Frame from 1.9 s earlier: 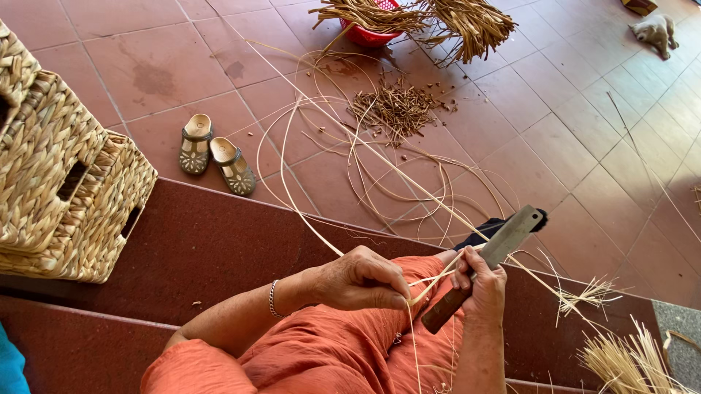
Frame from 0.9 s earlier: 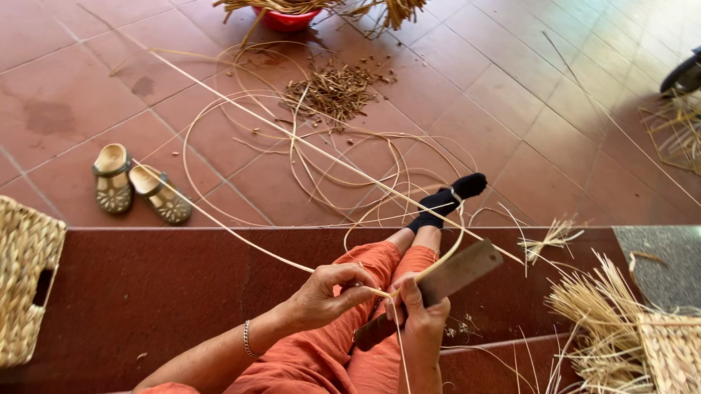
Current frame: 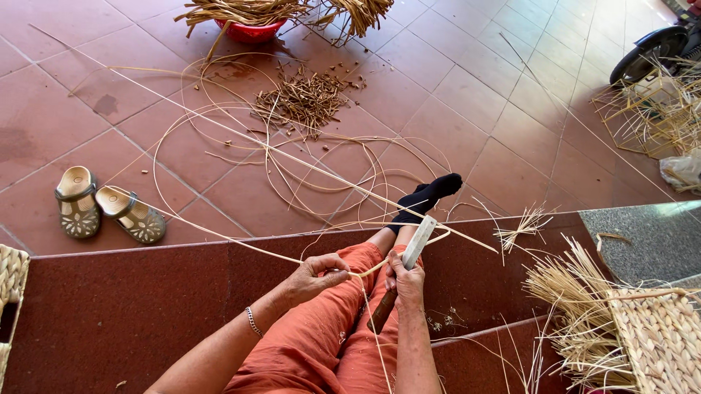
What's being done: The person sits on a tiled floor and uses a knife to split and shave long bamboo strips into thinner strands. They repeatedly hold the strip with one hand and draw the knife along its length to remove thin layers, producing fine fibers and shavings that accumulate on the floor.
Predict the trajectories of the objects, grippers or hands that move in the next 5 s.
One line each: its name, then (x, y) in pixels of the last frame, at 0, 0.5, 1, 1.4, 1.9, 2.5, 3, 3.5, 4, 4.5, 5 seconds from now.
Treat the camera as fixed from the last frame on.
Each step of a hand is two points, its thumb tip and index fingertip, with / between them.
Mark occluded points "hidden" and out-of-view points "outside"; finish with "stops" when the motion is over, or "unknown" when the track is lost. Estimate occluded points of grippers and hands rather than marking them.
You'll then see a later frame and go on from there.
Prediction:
wooden-handled knife: (407, 263) (405, 263) (401, 273) (380, 273) (379, 268) (378, 273) (407, 284) (418, 313) outside (482, 339) (445, 303)
thin split bamboo strip: (361, 275) (349, 270) (354, 261) (358, 273) (347, 270) (344, 243) (365, 235) (382, 333) (452, 392) outside (386, 369)
left hand: (351, 276)/(354, 275) (352, 270)/(351, 273) (354, 261)/(355, 264) (357, 269)/(357, 273) (357, 269)/(361, 269) (345, 238)/(344, 236) (361, 237)/(361, 234) (376, 333)/(376, 327) outside (368, 369)/(375, 351) (382, 366)/(378, 353)
right hand: (393, 248)/(393, 258) (390, 239)/(388, 247) (390, 261)/(377, 271) (368, 257)/(364, 264) (364, 243)/(363, 252) (376, 248)/(361, 244) (412, 266)/(393, 260) (410, 308)/(393, 314) outside (441, 341)/(427, 346) (424, 295)/(422, 300)

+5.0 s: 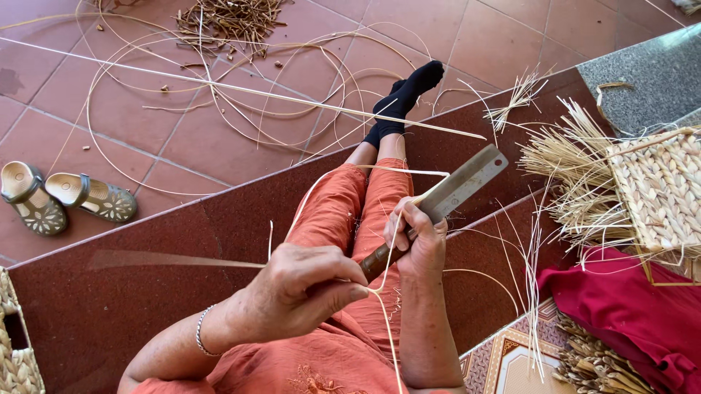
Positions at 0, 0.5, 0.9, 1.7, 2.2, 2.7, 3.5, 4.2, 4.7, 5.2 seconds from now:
wooden-handled knife: (432, 210) (452, 211) (443, 204) (416, 230) (397, 204) (399, 195) (405, 195) (379, 188) (376, 215) (417, 314)
thin split bamboo strip: (378, 291) (363, 273) (360, 258) (367, 252) (357, 229) (343, 220) (321, 214) (337, 189) (328, 250) (379, 305)
left hand: (365, 296)/(358, 285) (357, 280)/(350, 272) (360, 263)/(360, 254) (355, 254)/(355, 246) (351, 235)/(352, 232) (338, 226)/(342, 224) (311, 206)/(316, 206) (324, 200)/(322, 195) (321, 256)/(322, 246) outside
right hand: (409, 207)/(408, 213) (435, 201)/(433, 207) (430, 189)/(427, 194) (389, 227)/(382, 233) (382, 194)/(377, 202) (384, 177)/(389, 184) (396, 168)/(392, 177) (366, 179)/(351, 175) (358, 216)/(349, 223) (354, 384)/(329, 389)

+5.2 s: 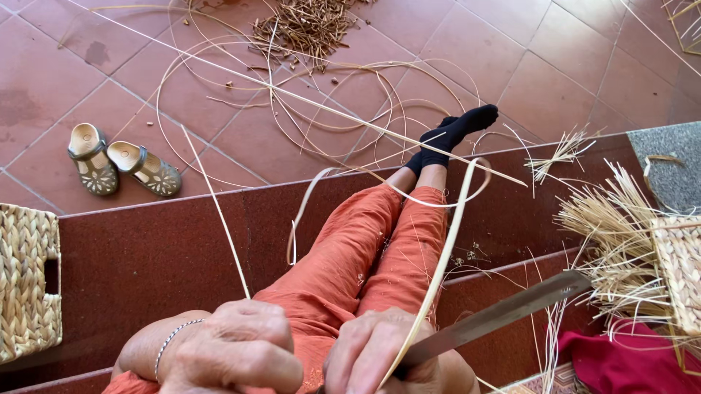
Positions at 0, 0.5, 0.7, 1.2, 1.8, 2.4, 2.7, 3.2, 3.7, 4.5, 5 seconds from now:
wooden-handled knife: (460, 334) (454, 245) (453, 216) (429, 214) (438, 229) (413, 229) (392, 207) (399, 201) (412, 214) (386, 212) (390, 214)
thin split bamboo strip: (422, 317) (361, 308) (362, 286) (361, 270) (367, 256) (378, 238) (357, 228) (370, 225) (349, 211) (356, 221) (360, 226)
left hand: outside (342, 289)/(339, 272) (355, 288)/(353, 274) (354, 274)/(353, 269) (355, 259)/(355, 254) (347, 236)/(346, 232) (351, 236)/(353, 234) (354, 230)/(355, 224) (348, 210)/(351, 210) (356, 222)/(354, 216) (358, 231)/(357, 225)
right hand: (390, 388)/(362, 388) (428, 244)/(415, 256) (435, 207)/(424, 215) (414, 200)/(412, 206) (427, 206)/(427, 210) (391, 225)/(383, 233) (372, 203)/(373, 212) (379, 192)/(379, 202) (396, 206)/(383, 212) (365, 205)/(366, 212) (367, 203)/(369, 208)

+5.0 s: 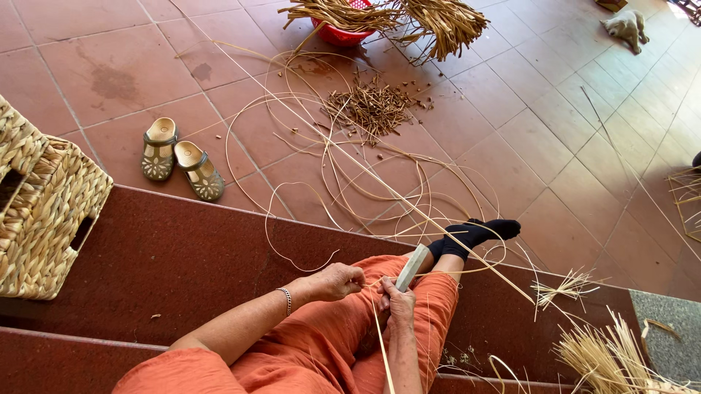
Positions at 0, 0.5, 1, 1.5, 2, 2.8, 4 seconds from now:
wooden-handled knife: (401, 285) (410, 292) (410, 290) (413, 293) (375, 299) (451, 323) (629, 203)
thin split bamboo strip: (370, 287) (371, 287) (378, 285) (350, 273) (355, 293) (339, 273) (387, 169)
left hand: (368, 291)/(368, 285) (374, 291)/(367, 285) (384, 289)/(385, 285) (353, 256)/(352, 252) (329, 315)/(323, 321) (207, 251)/(209, 260) (109, 207)/(116, 211)
right hand: (383, 267)/(383, 272) (396, 268)/(393, 274) (397, 263)/(396, 269) (401, 266)/(395, 269) (365, 287)/(357, 285) (459, 296)/(454, 288) (588, 135)/(575, 146)

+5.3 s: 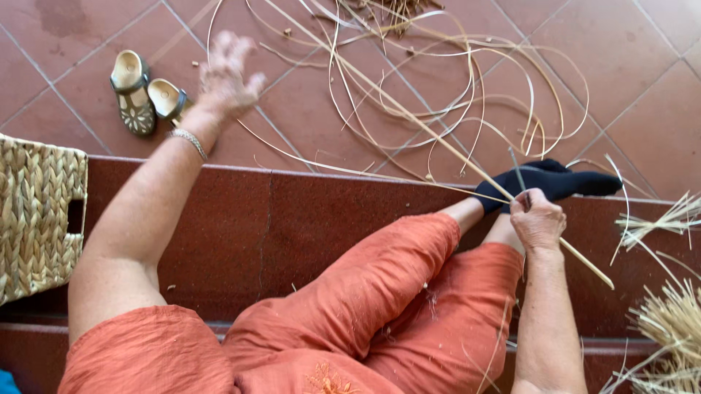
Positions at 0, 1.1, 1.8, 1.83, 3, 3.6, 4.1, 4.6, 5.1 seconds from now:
wooden-handled knife: (521, 188) outside outside outside outside outside outside outside outside
long straight bamboo strip: (342, 61) (347, 169) (328, 144) (324, 146) (382, 220) (376, 201) (385, 204) stops
left hand: (311, 92)/(310, 76) (387, 222)/(386, 216) (374, 203)/(374, 203) (376, 208)/(376, 207) (341, 369)/(377, 366) (384, 337)/(420, 335) outside (459, 301)/(478, 288) (448, 239)/(457, 223)
right hand: (510, 189)/(514, 188) (437, 393)/(455, 387) outside outside outside outside outside outside outside

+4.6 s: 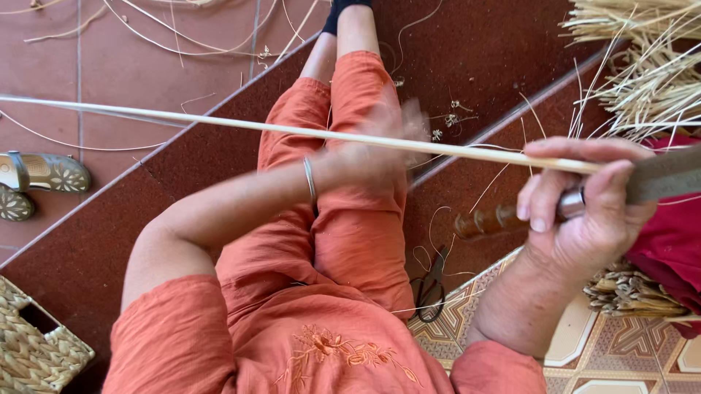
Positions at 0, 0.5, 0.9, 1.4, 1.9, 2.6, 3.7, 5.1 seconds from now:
wooden-handled knife: (602, 192) (591, 165) (452, 179) (529, 231) (457, 236) (401, 295) (393, 330) (386, 336)
long straight bamboo strip: (225, 121) (240, 123) (218, 173) (187, 206) (73, 243) (87, 254) (86, 269) (89, 283)
left hand: (400, 148)/(409, 122) (332, 100)/(330, 75) (347, 182)/(346, 157) (283, 184)/(283, 174) (358, 226)/(351, 215) (365, 261)/(364, 253) (353, 312)/(349, 298) (361, 332)/(360, 319)
right hand: (631, 170)/(590, 154) (598, 143)/(565, 130) (437, 168)/(413, 150) (497, 212)/(483, 197) (454, 240)/(444, 191) (424, 308)/(386, 246) (417, 347)/(376, 292) (408, 350)/(372, 309)

